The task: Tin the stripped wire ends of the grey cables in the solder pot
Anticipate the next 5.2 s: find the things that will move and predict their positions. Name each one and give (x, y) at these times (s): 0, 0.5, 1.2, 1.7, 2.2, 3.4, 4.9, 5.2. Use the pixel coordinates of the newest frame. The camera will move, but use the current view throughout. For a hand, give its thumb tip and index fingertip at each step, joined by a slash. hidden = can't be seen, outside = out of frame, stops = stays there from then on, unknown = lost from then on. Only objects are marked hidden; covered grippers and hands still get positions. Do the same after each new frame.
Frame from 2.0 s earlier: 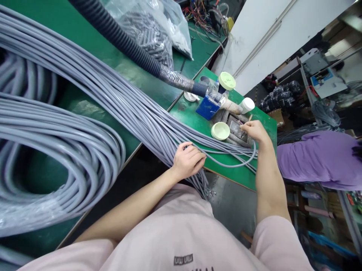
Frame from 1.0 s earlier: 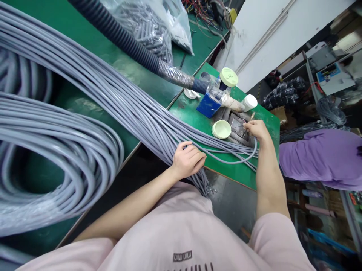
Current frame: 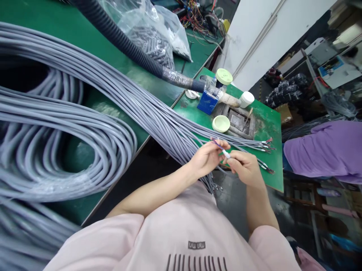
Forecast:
grey cable with stripped wire ends: (231, 160) (230, 155) (231, 171) (230, 172) (225, 176) (260, 150) (243, 138) (253, 129)
left hand: (222, 142)/(222, 147) (228, 151)/(232, 153) (232, 160)/(229, 162) (234, 170)/(230, 170) (228, 166)/(226, 166) (207, 142)/(209, 138) (205, 145)/(208, 141) (204, 145)/(206, 138)
right hand: (226, 158)/(224, 164) (228, 153)/(229, 163) (241, 132)/(236, 141) (231, 143)/(231, 150) (224, 149)/(225, 153) (250, 124)/(246, 121) (229, 112)/(227, 114) (250, 107)/(246, 108)

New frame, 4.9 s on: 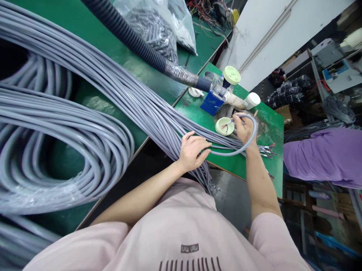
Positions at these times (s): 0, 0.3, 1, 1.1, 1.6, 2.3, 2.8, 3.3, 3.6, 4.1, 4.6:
grey cable with stripped wire ends: (248, 145) (259, 136) (243, 123) (243, 124) (267, 141) (231, 210) (227, 210) (226, 209) (227, 199) (222, 193) (219, 193)
left hand: (208, 150)/(211, 146) (208, 151)/(209, 143) (207, 151)/(209, 142) (207, 151)/(209, 142) (206, 150)/(208, 143) (234, 175)/(228, 186) (230, 173)/(224, 185) (229, 171)/(224, 184) (229, 171)/(229, 180) (224, 163)/(218, 164) (221, 157)/(216, 158)
right hand: (236, 116)/(232, 117) (258, 112)/(253, 112) (256, 111)/(254, 115) (255, 111)/(253, 115) (266, 121)/(261, 120) (229, 196)/(227, 194) (225, 194)/(223, 193) (224, 193)/(221, 191) (228, 189)/(224, 184) (219, 178)/(212, 188) (217, 177)/(210, 187)

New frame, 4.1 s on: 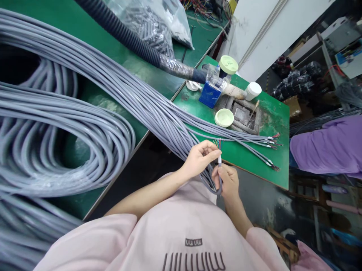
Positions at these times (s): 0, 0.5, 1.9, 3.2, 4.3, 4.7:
grey cable with stripped wire ends: (221, 181) (218, 181) (216, 180) (220, 182) (228, 178) (242, 168)
left hand: (222, 151)/(217, 153) (218, 146)/(214, 148) (215, 145)/(212, 145) (222, 157)/(223, 155) (225, 152)/(222, 150) (218, 144)/(218, 141)
right hand: (219, 167)/(212, 177) (217, 166)/(210, 176) (214, 164)/(208, 173) (224, 152)/(217, 167) (225, 150)/(226, 152) (235, 128)/(237, 131)

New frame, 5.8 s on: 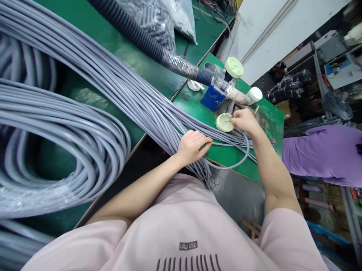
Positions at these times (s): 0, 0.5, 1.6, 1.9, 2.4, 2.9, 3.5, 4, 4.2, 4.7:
grey cable with stripped wire ends: (242, 161) (252, 151) (258, 163) (255, 177) (250, 185) (249, 186) (252, 194) (212, 181) (210, 179) (237, 160)
left hand: (211, 143)/(211, 142) (210, 143)/(211, 142) (210, 143)/(211, 143) (210, 144)/(211, 143) (210, 144)/(210, 143) (209, 144)/(210, 143) (209, 144)/(208, 143) (217, 149)/(216, 144) (219, 147)/(216, 145) (225, 164)/(219, 161)
right hand: (233, 121)/(234, 124) (250, 120)/(254, 122) (255, 126)/(257, 129) (253, 140)/(254, 144) (245, 149)/(247, 155) (245, 150)/(244, 156) (262, 164)/(260, 159) (230, 198)/(226, 196) (218, 186)/(212, 178) (258, 161)/(257, 157)

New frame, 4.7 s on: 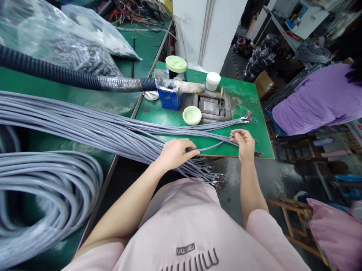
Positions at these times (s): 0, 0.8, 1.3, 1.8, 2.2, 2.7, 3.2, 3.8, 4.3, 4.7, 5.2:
grey cable with stripped wire ends: (218, 144) (223, 126) hidden hidden hidden hidden hidden hidden hidden hidden hidden
grey cable with stripped wire ends: (229, 141) (230, 160) (219, 160) (245, 157) (203, 165) (207, 170) (193, 175) (190, 175) (190, 174) (200, 175) (204, 171)
left hand: (199, 151)/(196, 151) (194, 164)/(192, 164) (196, 158)/(195, 159) (196, 165)/(196, 163) (196, 155)/(198, 154) (202, 157)/(199, 162) (184, 150)/(185, 147) (183, 147)/(182, 145) (184, 147)/(184, 147) (192, 156)/(194, 154) (189, 147)/(187, 150)
right hand: (233, 135)/(233, 132) (231, 126)/(230, 117) (225, 183)/(215, 180) (243, 155)/(235, 153) (200, 167)/(200, 176) (204, 163)/(199, 175) (184, 163)/(182, 171) (182, 160)/(181, 168) (181, 160)/(181, 168) (191, 146)/(190, 160) (197, 147)/(196, 148)

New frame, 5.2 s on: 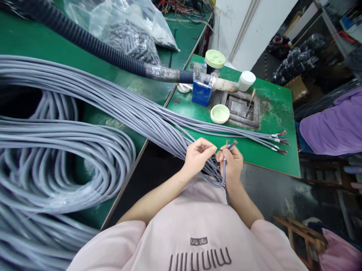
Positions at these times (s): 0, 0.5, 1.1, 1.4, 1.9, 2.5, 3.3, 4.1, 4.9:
grey cable with stripped wire ends: (224, 173) (225, 172) (235, 163) (238, 151) (236, 148) (230, 160) (230, 161) (241, 147) (242, 144)
left hand: (217, 147)/(213, 150) (218, 146)/(216, 146) (213, 141)/(212, 139) (202, 131)/(202, 131) (202, 133)/(202, 133) (214, 131)/(215, 132) (213, 134)/(212, 135) (202, 129)/(203, 128) (202, 131)/(203, 130)
right hand: (223, 148)/(222, 150) (222, 145)/(221, 149) (228, 129)/(229, 136) (225, 110)/(230, 117) (219, 111)/(225, 116) (218, 131)/(220, 136) (218, 131)/(219, 134) (224, 113)/(229, 116) (221, 113)/(223, 116)

